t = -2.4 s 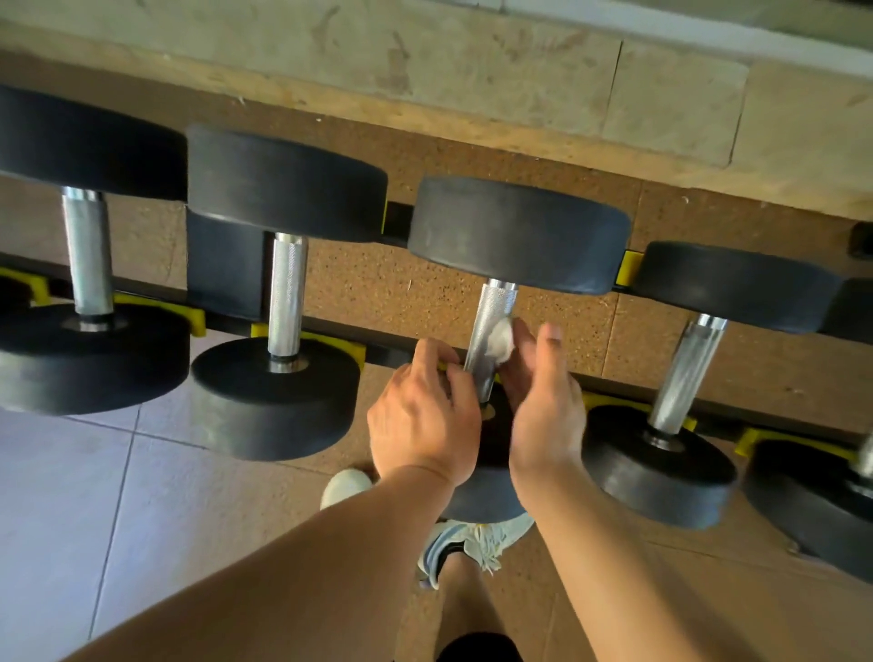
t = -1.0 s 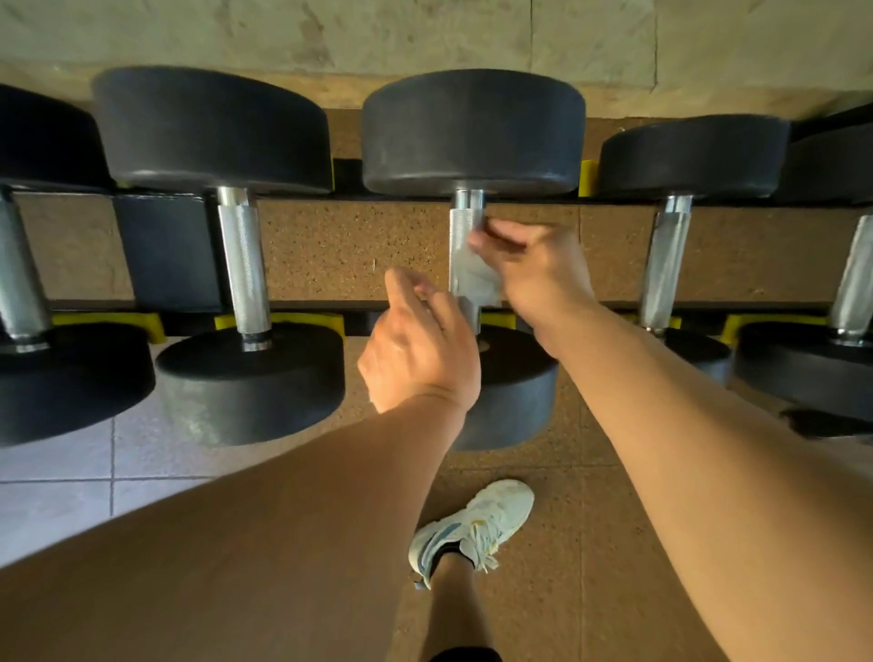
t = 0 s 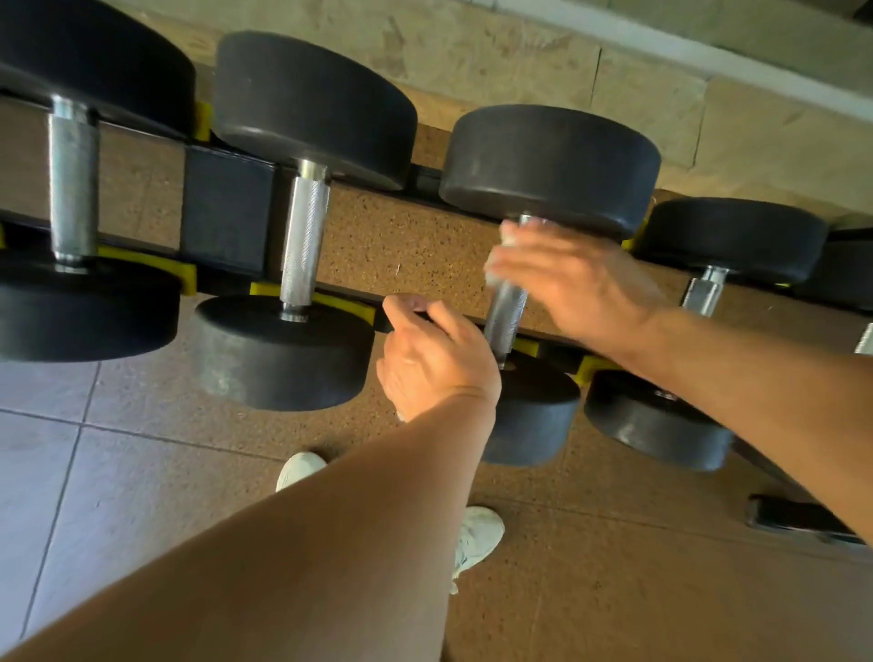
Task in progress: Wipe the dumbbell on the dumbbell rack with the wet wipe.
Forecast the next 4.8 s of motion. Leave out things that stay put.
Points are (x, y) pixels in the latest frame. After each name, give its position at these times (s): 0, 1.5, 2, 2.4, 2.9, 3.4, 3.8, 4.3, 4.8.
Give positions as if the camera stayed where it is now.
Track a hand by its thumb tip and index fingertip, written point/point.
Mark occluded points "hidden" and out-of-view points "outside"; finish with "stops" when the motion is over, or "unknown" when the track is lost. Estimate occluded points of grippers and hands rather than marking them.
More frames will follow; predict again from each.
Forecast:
white wet wipe: (494, 268) (536, 265) (537, 280) (509, 361) (346, 219) (297, 202) (316, 205) (324, 210) (338, 205)
left hand: (418, 305)/(425, 306) (427, 303)/(437, 305) (418, 303)/(430, 301) (437, 299)/(447, 309) (195, 240)/(191, 226) (213, 255)/(231, 263) (216, 259)/(235, 266) (217, 261)/(237, 268) (215, 264)/(239, 274)
right hand: (540, 283)/(500, 273) (541, 260)/(534, 243) (544, 307)/(543, 260) (514, 366)/(483, 355) (352, 205)/(363, 203) (276, 187)/(292, 208) (315, 190)/(321, 196) (331, 203)/(317, 201) (337, 202)/(343, 185)

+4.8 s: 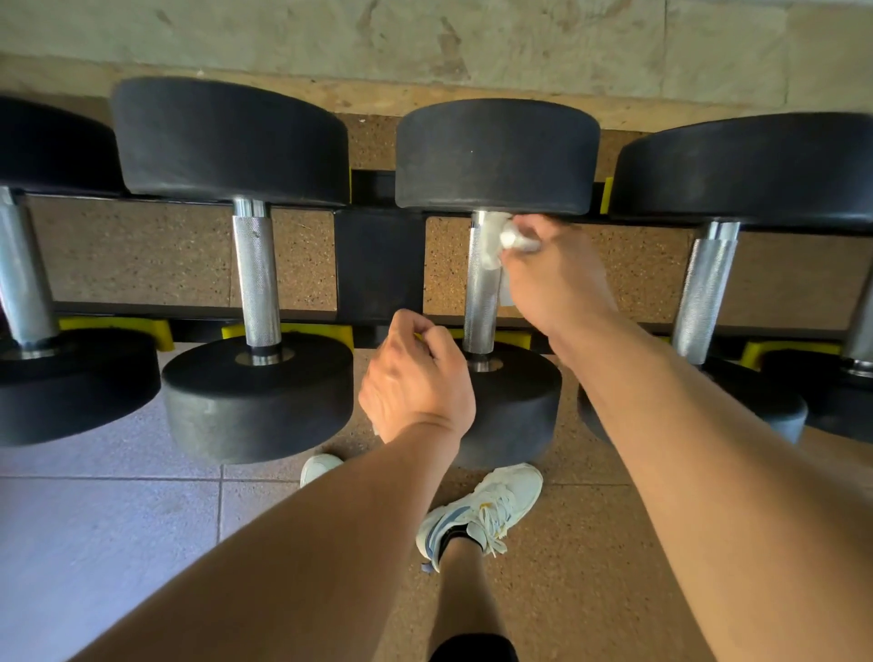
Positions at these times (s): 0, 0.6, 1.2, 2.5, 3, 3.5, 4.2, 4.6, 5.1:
white wet wipe: (510, 246) (481, 306) (483, 301) (491, 325) (485, 321) (472, 295) (485, 259) (497, 253) (444, 316)
left hand: (414, 332)/(433, 336) (412, 312)/(440, 332) (431, 315)/(448, 326) (436, 307)/(444, 337) (430, 306)/(433, 334) (427, 305)/(428, 318) (429, 314)/(429, 311) (429, 316)/(433, 314) (434, 320)/(429, 314)
right hand: (515, 244)/(508, 224) (507, 290)/(500, 293) (507, 286)/(496, 281) (511, 255)/(517, 285) (500, 312)/(501, 305) (459, 295)/(480, 306) (461, 252)/(478, 252) (464, 270)/(485, 261) (494, 321)/(448, 294)

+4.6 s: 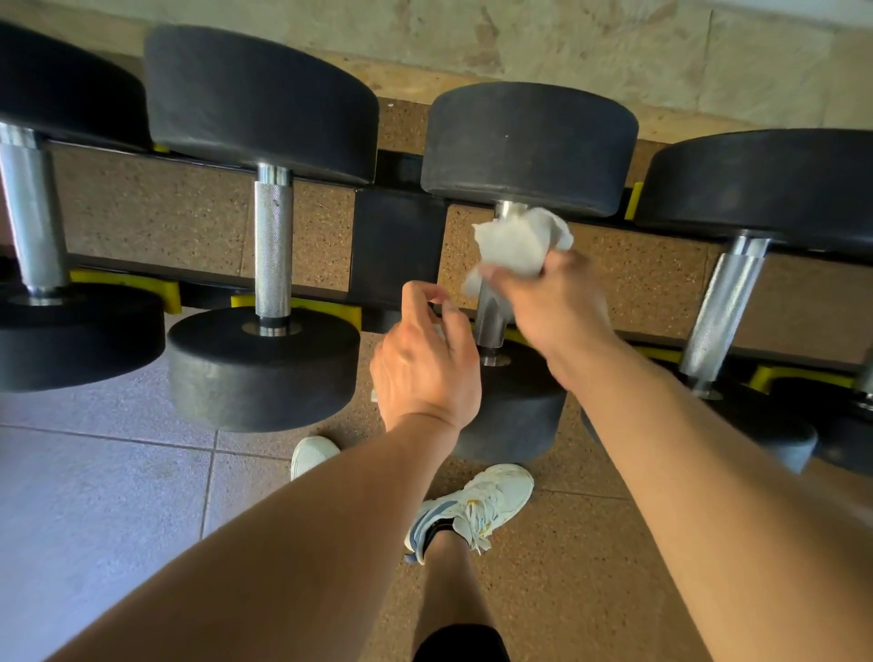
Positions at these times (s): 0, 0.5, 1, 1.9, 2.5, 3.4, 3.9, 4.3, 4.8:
white wet wipe: (517, 246) (457, 304) (470, 278) (490, 274) (443, 264) (470, 290) (476, 270) (473, 279) (332, 246)
left hand: (443, 302)/(446, 301) (447, 307)/(443, 301) (441, 302)/(449, 309) (433, 300)/(441, 319) (430, 303)/(439, 303) (443, 309)/(442, 312) (445, 313)/(444, 314) (441, 312)/(443, 312) (279, 346)/(266, 344)
right hand: (482, 260)/(504, 254) (507, 315)/(464, 283) (485, 276)/(472, 269) (513, 287)/(511, 280) (455, 254)/(447, 260) (503, 362)/(474, 349) (516, 276)/(484, 269) (506, 293)/(469, 270) (332, 218)/(345, 226)

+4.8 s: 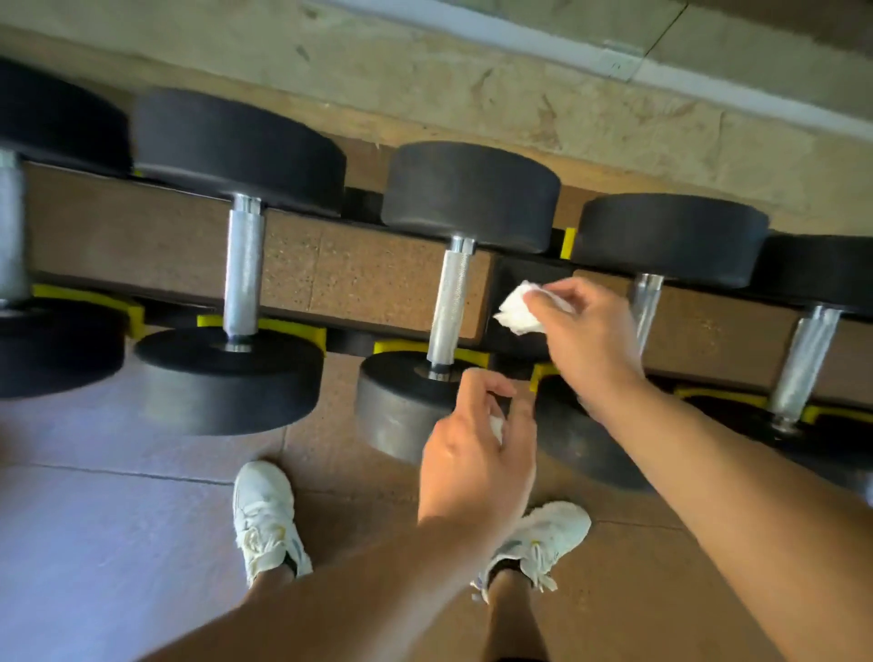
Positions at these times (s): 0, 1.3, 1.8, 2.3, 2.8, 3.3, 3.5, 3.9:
white wet wipe: (525, 308) (468, 321) (471, 333) (442, 278) (412, 274) (420, 306) (410, 314) (420, 357)
left hand: (528, 397)/(518, 395) (382, 324)/(382, 325) stops
right hand: (533, 287)/(536, 293) (463, 313)/(467, 303) (474, 324)/(469, 305) (477, 288)/(456, 273) (466, 287)/(423, 271) (437, 343)/(427, 342) (435, 301)/(420, 297) (428, 371)/(419, 369)

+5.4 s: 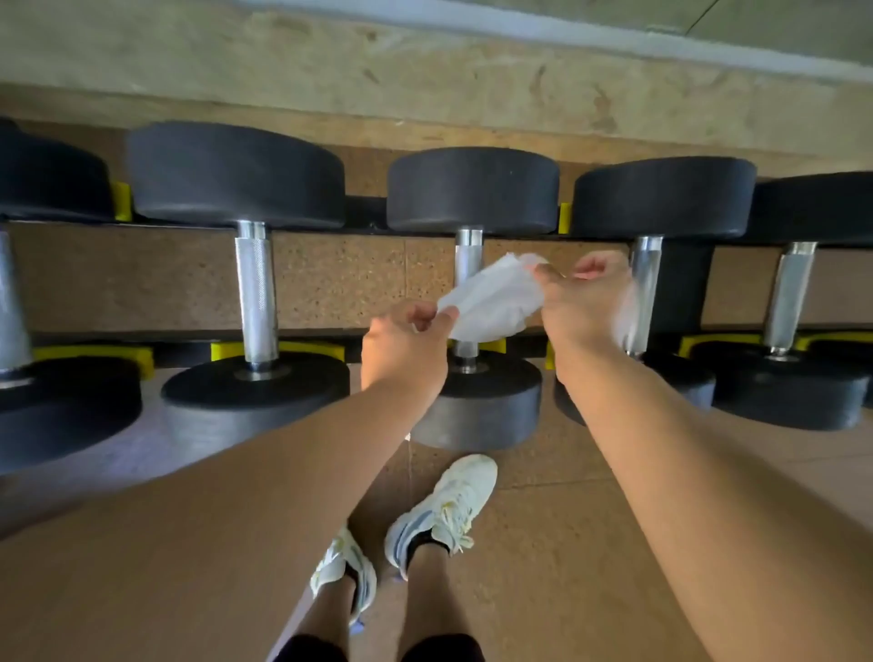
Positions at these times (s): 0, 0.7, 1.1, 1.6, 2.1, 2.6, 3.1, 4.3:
white wet wipe: (492, 298) (464, 269) (470, 261) (485, 291) (451, 331) (439, 287) (461, 319) (311, 306)
left hand: (447, 298)/(438, 301) (406, 305)/(403, 309) (410, 309)/(415, 312) (412, 306)/(413, 312) (401, 310)/(407, 311) (402, 309)/(406, 309) (400, 307)/(404, 314) (209, 321)/(211, 313)
right hand: (539, 257)/(569, 260) (450, 263)/(462, 268) (465, 252)/(473, 282) (481, 297)/(490, 318) (495, 333)/(454, 335) (478, 293)/(443, 296) (474, 362)/(458, 377) (332, 280)/(330, 267)

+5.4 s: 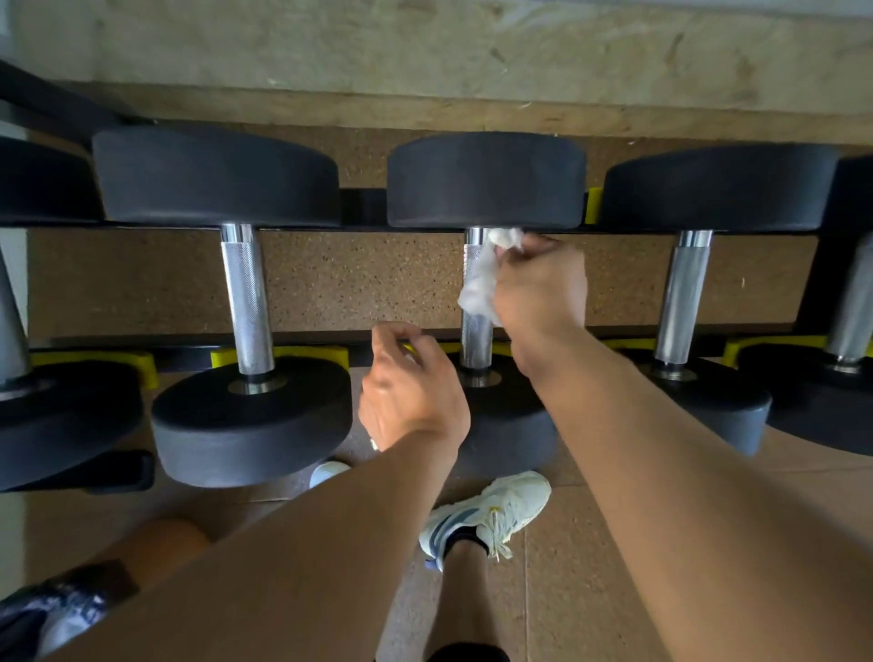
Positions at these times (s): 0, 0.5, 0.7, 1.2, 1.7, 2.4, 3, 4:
white wet wipe: (486, 277) (528, 273) (519, 260) (456, 288) (459, 280) (484, 285) (425, 257) (470, 365)
right hand: (515, 248)/(502, 246) (559, 244)/(566, 248) (511, 265)/(515, 262) (458, 248)/(462, 272) (463, 243)/(471, 265) (505, 302)/(509, 314) (490, 285)/(434, 278) (507, 384)/(467, 386)

